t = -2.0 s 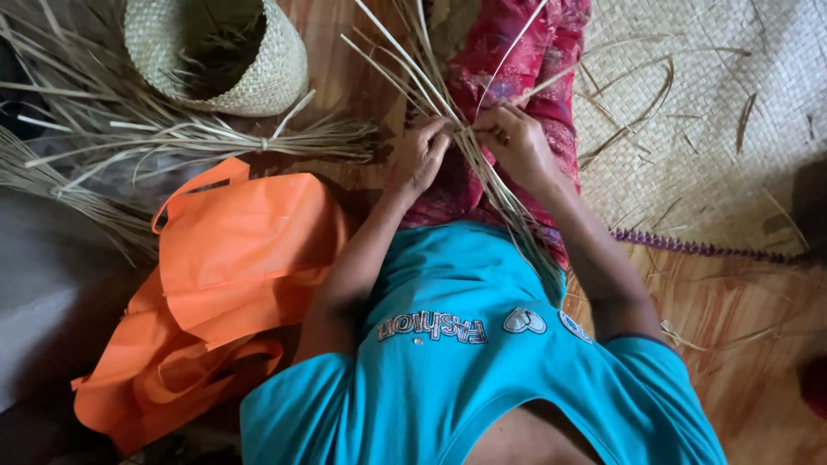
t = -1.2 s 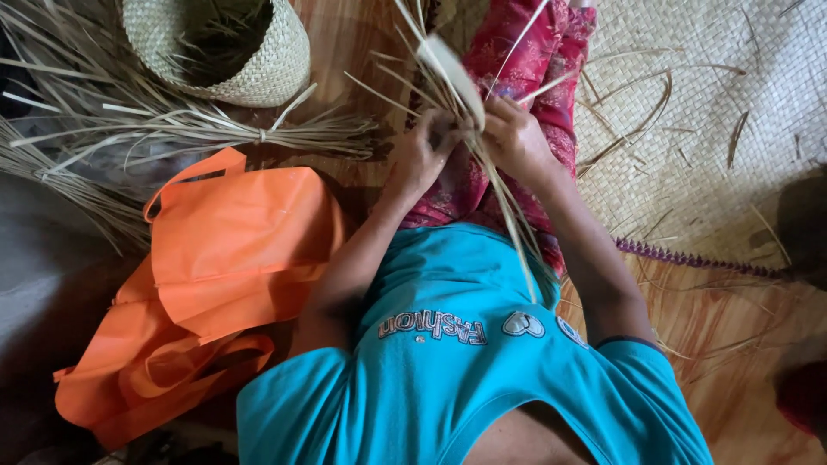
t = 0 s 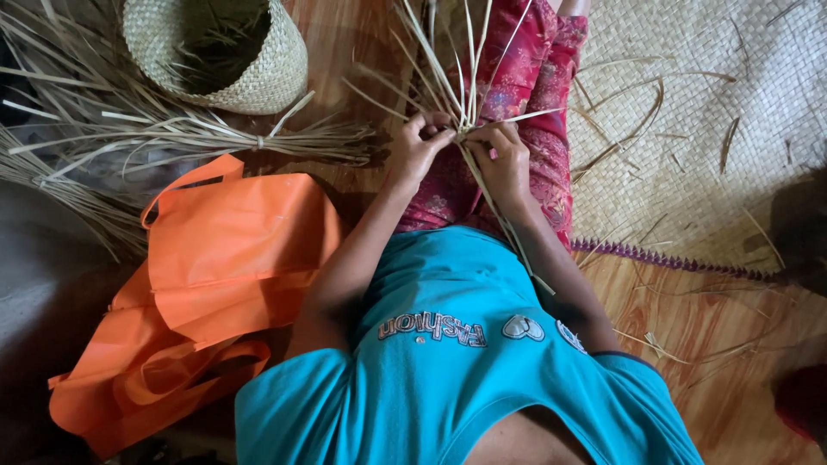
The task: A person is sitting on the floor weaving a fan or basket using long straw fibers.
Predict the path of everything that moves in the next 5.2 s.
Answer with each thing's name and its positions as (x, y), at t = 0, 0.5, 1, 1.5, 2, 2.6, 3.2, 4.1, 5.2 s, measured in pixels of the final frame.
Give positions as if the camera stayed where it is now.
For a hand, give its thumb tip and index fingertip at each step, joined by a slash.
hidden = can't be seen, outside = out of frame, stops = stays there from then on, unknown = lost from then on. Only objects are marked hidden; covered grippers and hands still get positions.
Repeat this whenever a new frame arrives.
left hand: (457, 135)/(450, 122) (452, 132)/(445, 124) (455, 131)/(450, 125) (456, 129)/(453, 121) (451, 121)/(446, 118) (452, 112)/(440, 84) (452, 126)/(449, 125) (454, 127)/(447, 125) (460, 134)/(448, 121)
right hand: (464, 141)/(468, 135) (465, 140)/(469, 136) (464, 140)/(465, 133) (465, 119)/(459, 108) (458, 104)/(461, 109) (454, 101)/(459, 93) (461, 142)/(456, 142) (461, 132)/(469, 127) (465, 115)/(468, 114)

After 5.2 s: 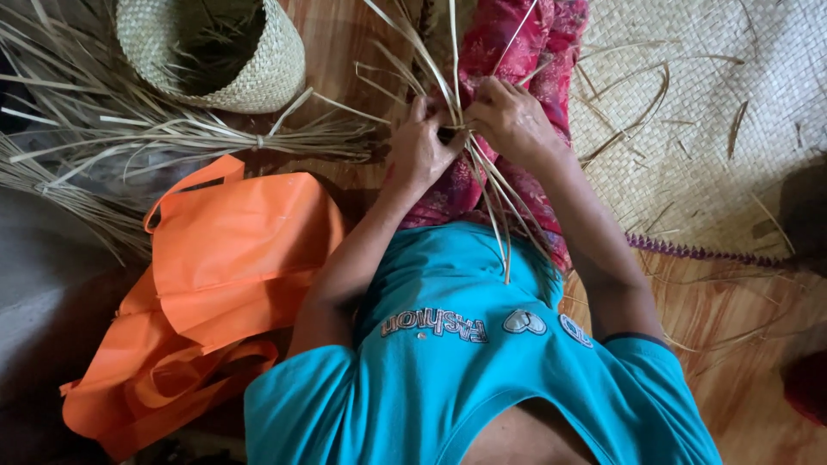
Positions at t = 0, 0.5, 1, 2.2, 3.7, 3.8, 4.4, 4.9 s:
left hand: (465, 135)/(453, 122) (472, 134)/(452, 122) (463, 138)/(457, 133) (443, 113)/(444, 110) (447, 133)/(444, 135) (448, 135)/(444, 139) (454, 124)/(459, 121) (460, 135)/(461, 133)
right hand: (470, 115)/(473, 114) outside/(816, 115) (653, 180)/(671, 176) (464, 163)/(468, 146) (466, 148)/(473, 124) (465, 148)/(473, 124) (461, 158)/(475, 130) (469, 151)/(475, 132)

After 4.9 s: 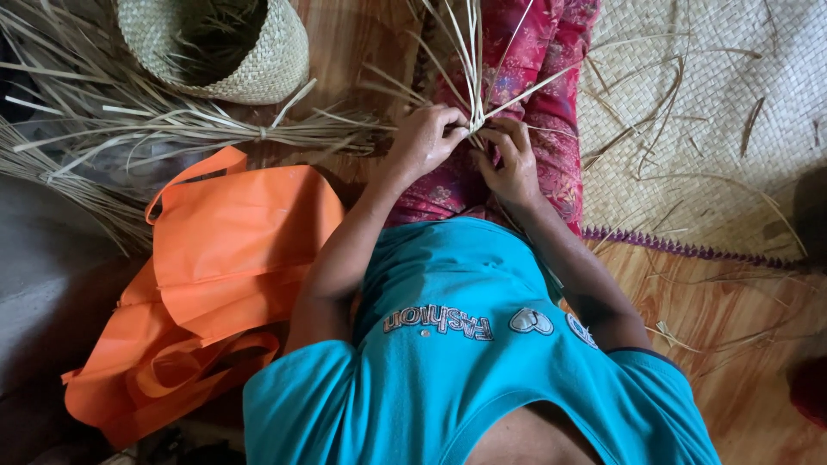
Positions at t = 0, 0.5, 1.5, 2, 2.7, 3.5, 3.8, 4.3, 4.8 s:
right hand: (474, 149)/(481, 130) (473, 147)/(480, 133) (496, 107)/(491, 105) (522, 93)/(527, 98) (506, 86)/(524, 79) (479, 121)/(478, 115) (473, 110)/(469, 109) (474, 103)/(466, 86) (462, 105)/(470, 110)

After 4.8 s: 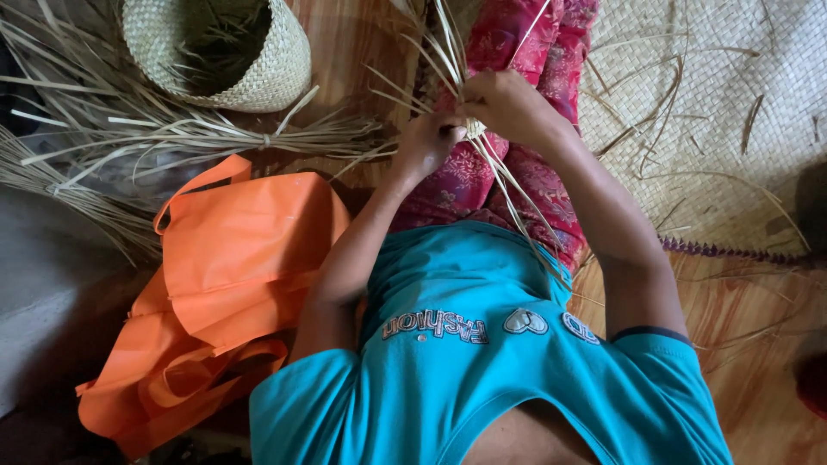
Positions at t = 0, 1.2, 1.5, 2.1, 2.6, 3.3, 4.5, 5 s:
left hand: (457, 132)/(463, 136) (471, 136)/(470, 125) stops
right hand: (458, 108)/(465, 113) (470, 128)/(478, 106) (467, 134)/(473, 117) (477, 128)/(479, 124) (474, 103)/(475, 91) (476, 157)/(473, 157) (482, 138)/(481, 128) (481, 135)/(475, 118)

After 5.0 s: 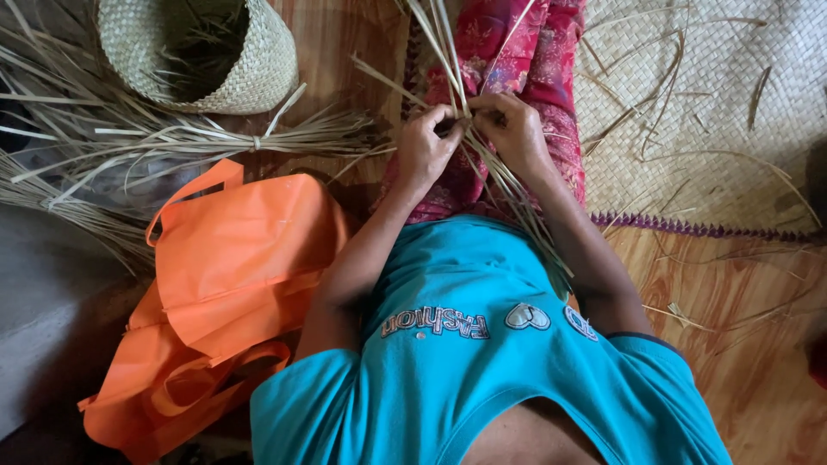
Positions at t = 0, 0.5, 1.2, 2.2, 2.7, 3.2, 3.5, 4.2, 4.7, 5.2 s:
partly woven bunch of straw strips: (465, 120) (468, 126) (464, 123) (467, 124) (470, 127) (464, 130) (452, 134) (466, 126) (458, 121) (452, 114)
left hand: (466, 127)/(461, 122) (467, 123)/(460, 122) (468, 124)/(461, 125) (469, 123)/(459, 127) (456, 103)/(455, 107) (452, 127)/(447, 158) (456, 62)/(465, 79) (458, 129)/(457, 120) (443, 130)/(446, 110) (442, 128)/(442, 116)
right hand: (475, 124)/(467, 107) (479, 134)/(473, 134) (474, 126)/(470, 125) (482, 144)/(477, 138) (474, 142)/(470, 150) (466, 147)/(456, 154) (458, 155)/(452, 169) (471, 134)/(467, 149) (468, 121)/(448, 122) (448, 93)/(447, 87)

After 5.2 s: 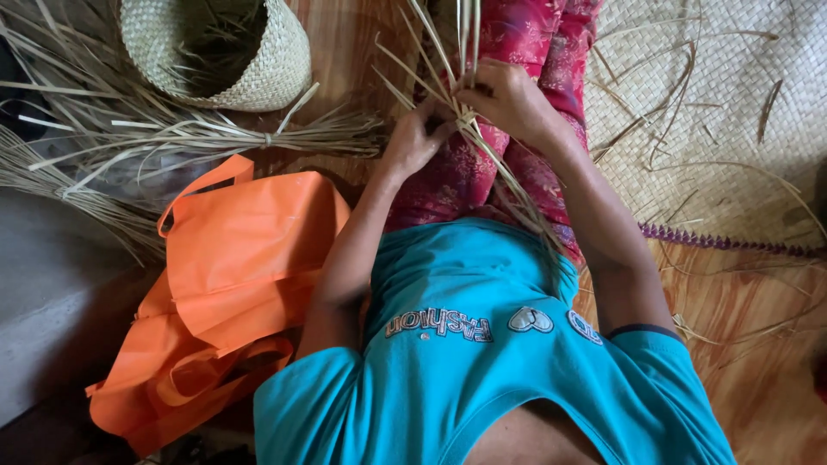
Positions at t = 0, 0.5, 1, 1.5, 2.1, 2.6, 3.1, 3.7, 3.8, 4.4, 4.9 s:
partly woven bunch of straw strips: (464, 118) (461, 114) (464, 116) (465, 114) (463, 115) (483, 113) (483, 123) (472, 125) (470, 122) stops
left hand: (453, 131)/(453, 120) (456, 132)/(459, 111) (459, 128)/(459, 110) (458, 118)/(453, 117) (460, 118)/(456, 116) (482, 107)/(475, 96) (466, 126)/(458, 116) (477, 114)/(470, 117) (471, 109)/(463, 113) (471, 107)/(466, 115) (469, 105)/(469, 117)
right hand: (460, 96)/(459, 91) (474, 123)/(455, 108) (457, 105)/(454, 96) (457, 104)/(451, 95) (475, 135)/(467, 124) (472, 131)/(476, 127) (487, 124)/(472, 134) (482, 130)/(468, 145) (481, 131)/(468, 144) (477, 125)/(469, 143) (475, 127)/(466, 145)

